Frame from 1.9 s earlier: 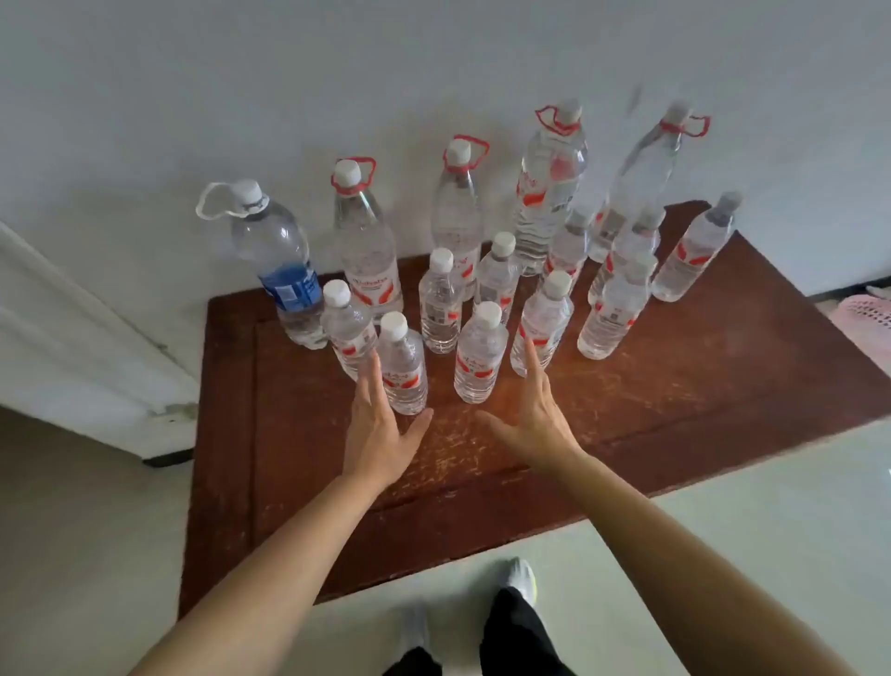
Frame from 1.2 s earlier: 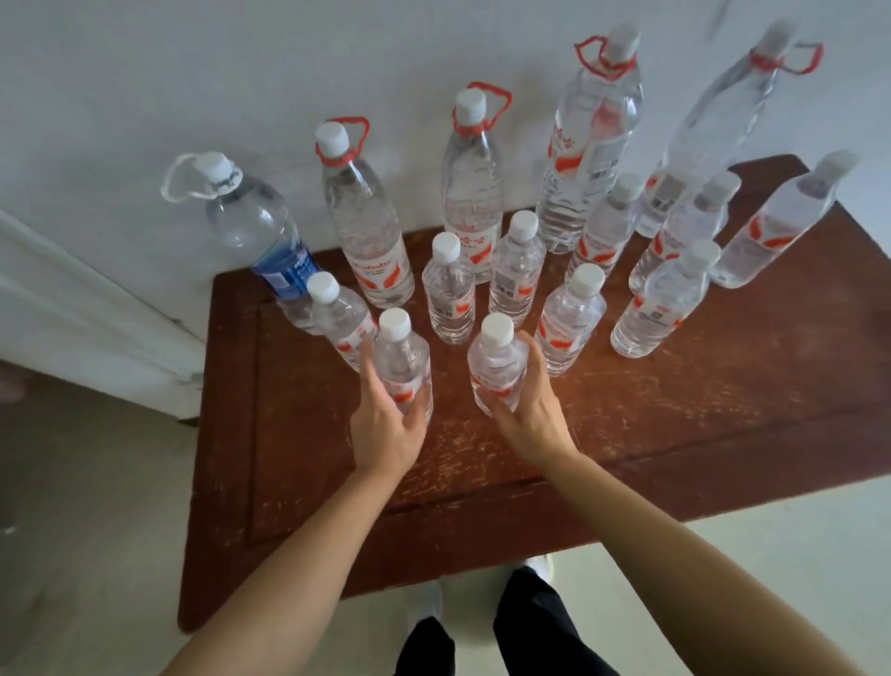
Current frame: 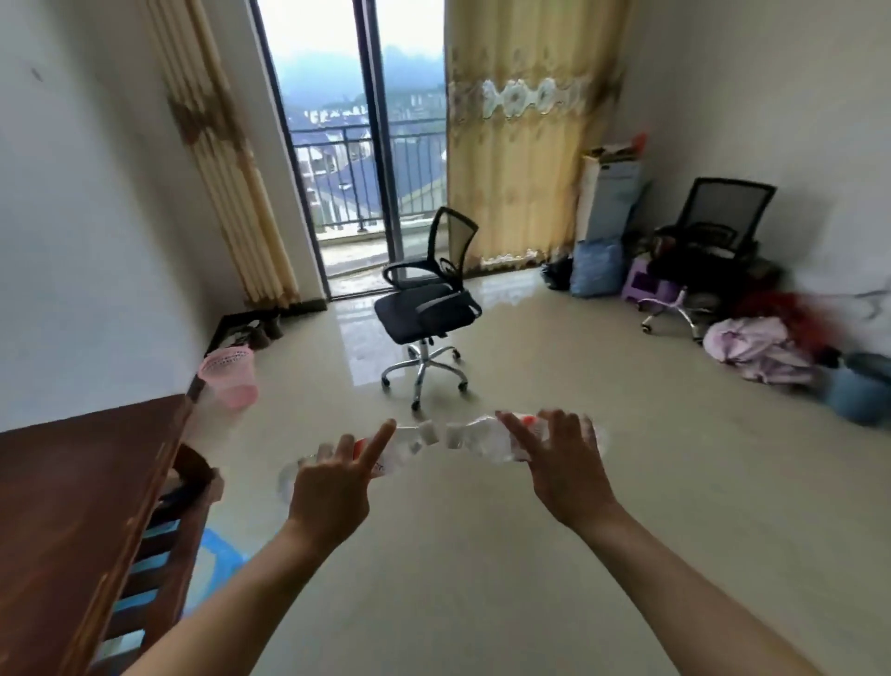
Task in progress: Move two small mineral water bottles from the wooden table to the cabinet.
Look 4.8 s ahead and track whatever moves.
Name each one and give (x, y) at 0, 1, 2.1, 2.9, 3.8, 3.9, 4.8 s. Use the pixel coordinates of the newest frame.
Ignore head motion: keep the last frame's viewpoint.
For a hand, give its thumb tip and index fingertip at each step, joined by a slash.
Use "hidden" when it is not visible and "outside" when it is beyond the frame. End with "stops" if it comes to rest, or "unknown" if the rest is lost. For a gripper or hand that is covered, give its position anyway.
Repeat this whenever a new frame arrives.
small clear water bottle with red label: (359, 460) outside outside outside outside outside outside
small clear water bottle with red label: (526, 436) outside hidden hidden outside outside outside
left hand: (351, 498)/(386, 427) outside outside outside outside outside outside
right hand: (546, 459)/(509, 408) outside unknown

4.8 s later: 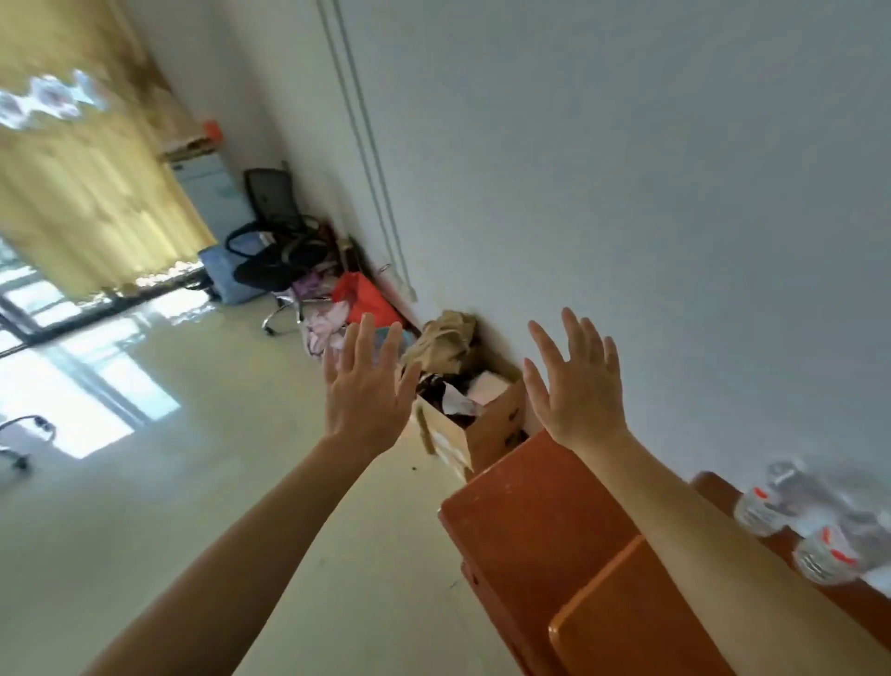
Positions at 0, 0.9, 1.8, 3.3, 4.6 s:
right hand: (526, 360)/(535, 327) outside unknown

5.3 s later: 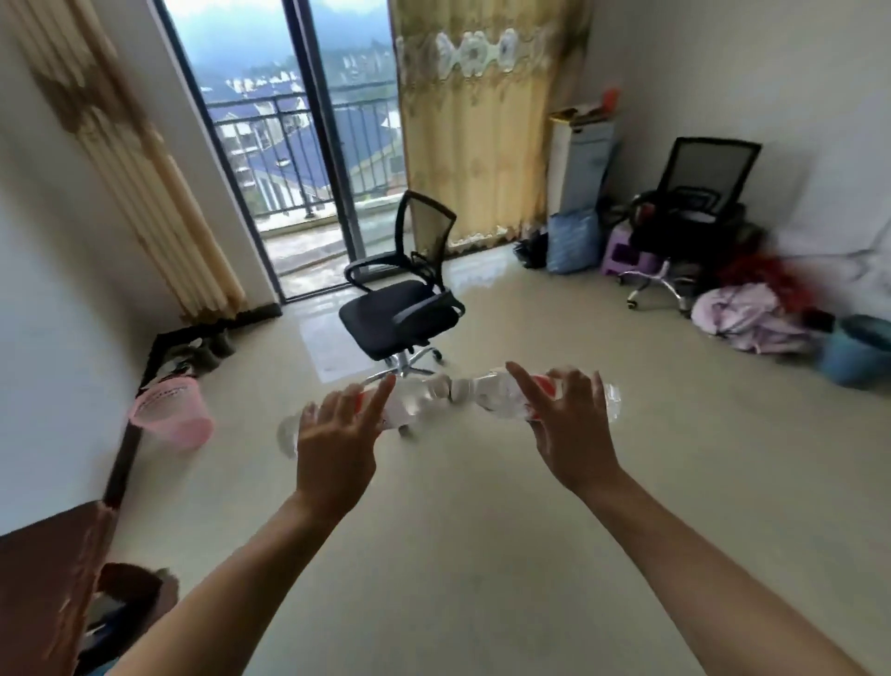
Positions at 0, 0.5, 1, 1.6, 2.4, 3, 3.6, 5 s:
small clear water bottle with red label: (362, 414) (739, 380) outside outside outside outside outside outside
small clear water bottle with red label: (540, 394) outside outside hidden hidden hidden hidden hidden
left hand: (369, 434)/(382, 379) (738, 408)/(809, 366) outside outside unknown
right hand: (532, 412)/(515, 358) outside outside outside unknown

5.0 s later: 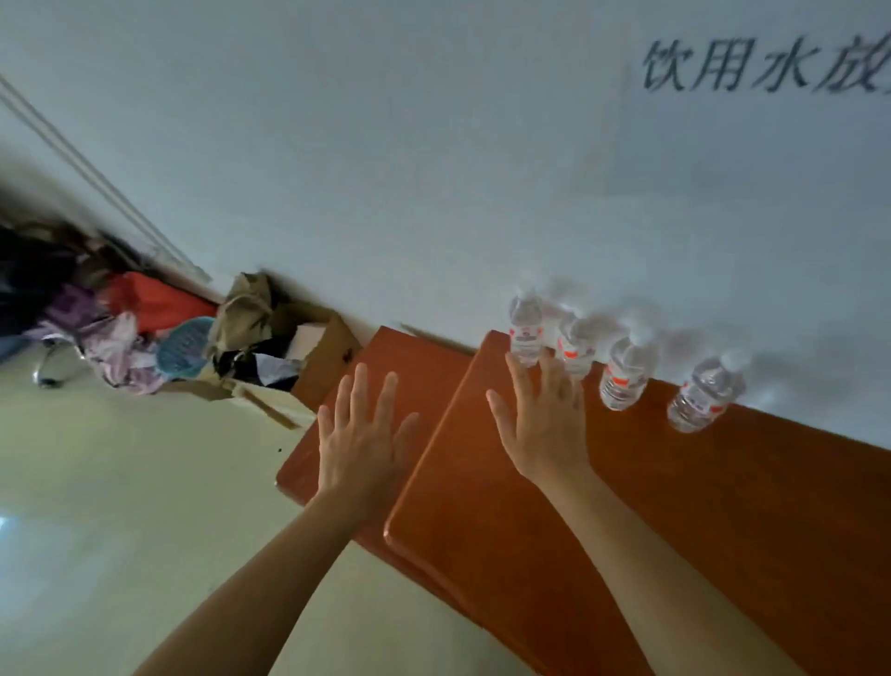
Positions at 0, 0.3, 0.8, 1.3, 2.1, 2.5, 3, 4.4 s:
left hand: (412, 410)/(388, 377) outside unknown
right hand: (493, 389)/(513, 356) (44, 388)/(83, 311) unknown

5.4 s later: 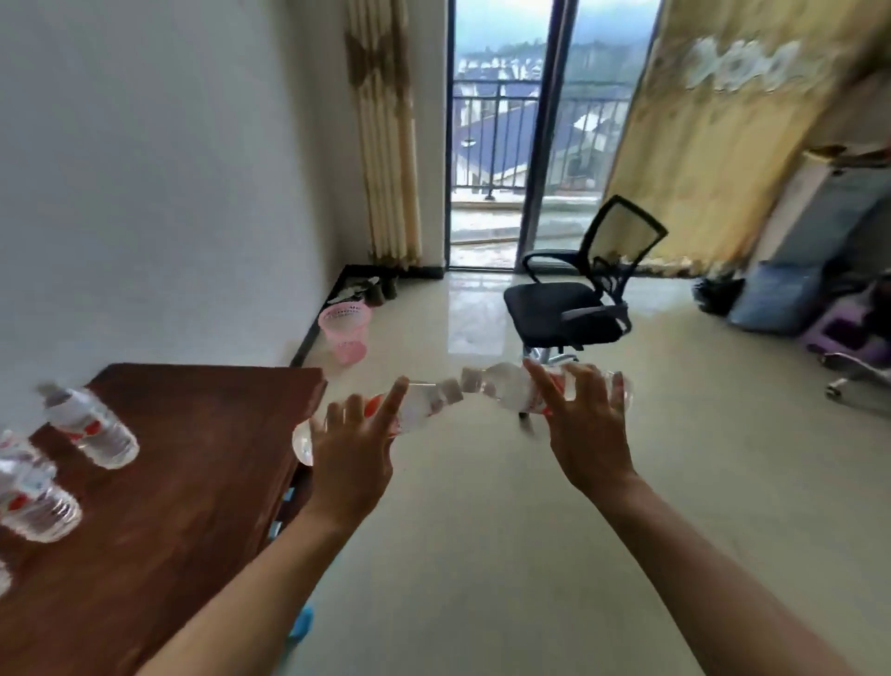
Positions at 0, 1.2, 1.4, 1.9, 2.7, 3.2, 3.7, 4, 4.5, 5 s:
small clear water bottle with red label: (376, 420) outside hidden hidden hidden hidden hidden hidden hidden hidden
left hand: (385, 441)/(396, 376) outside unknown

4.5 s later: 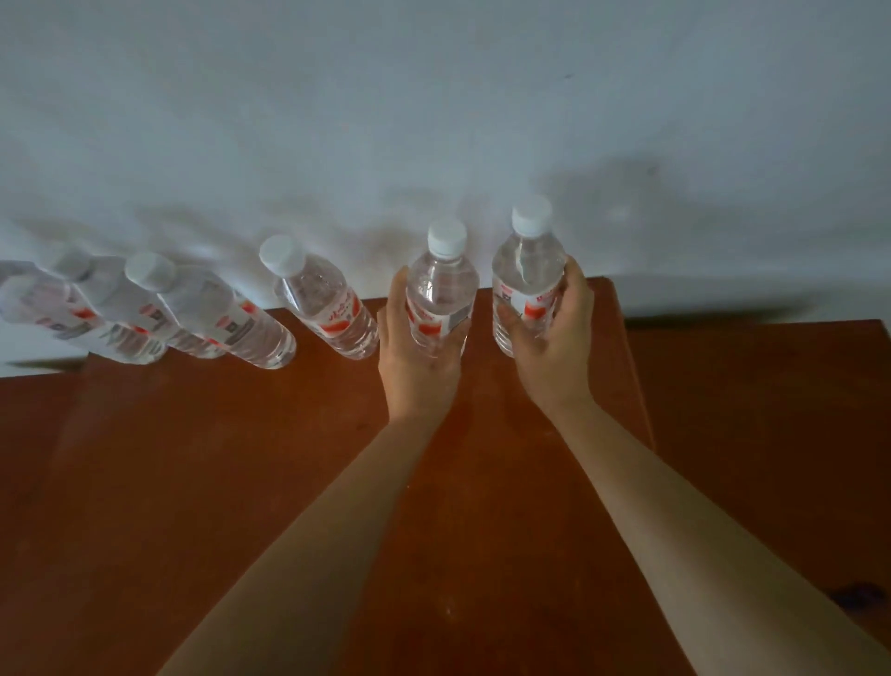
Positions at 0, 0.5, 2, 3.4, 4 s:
small clear water bottle with red label: (440, 295) (422, 325) hidden hidden hidden
left hand: (464, 321)/(398, 273) (421, 355)/(369, 306) unknown
right hand: (500, 302)/(557, 260) (527, 326)/(586, 256) unknown

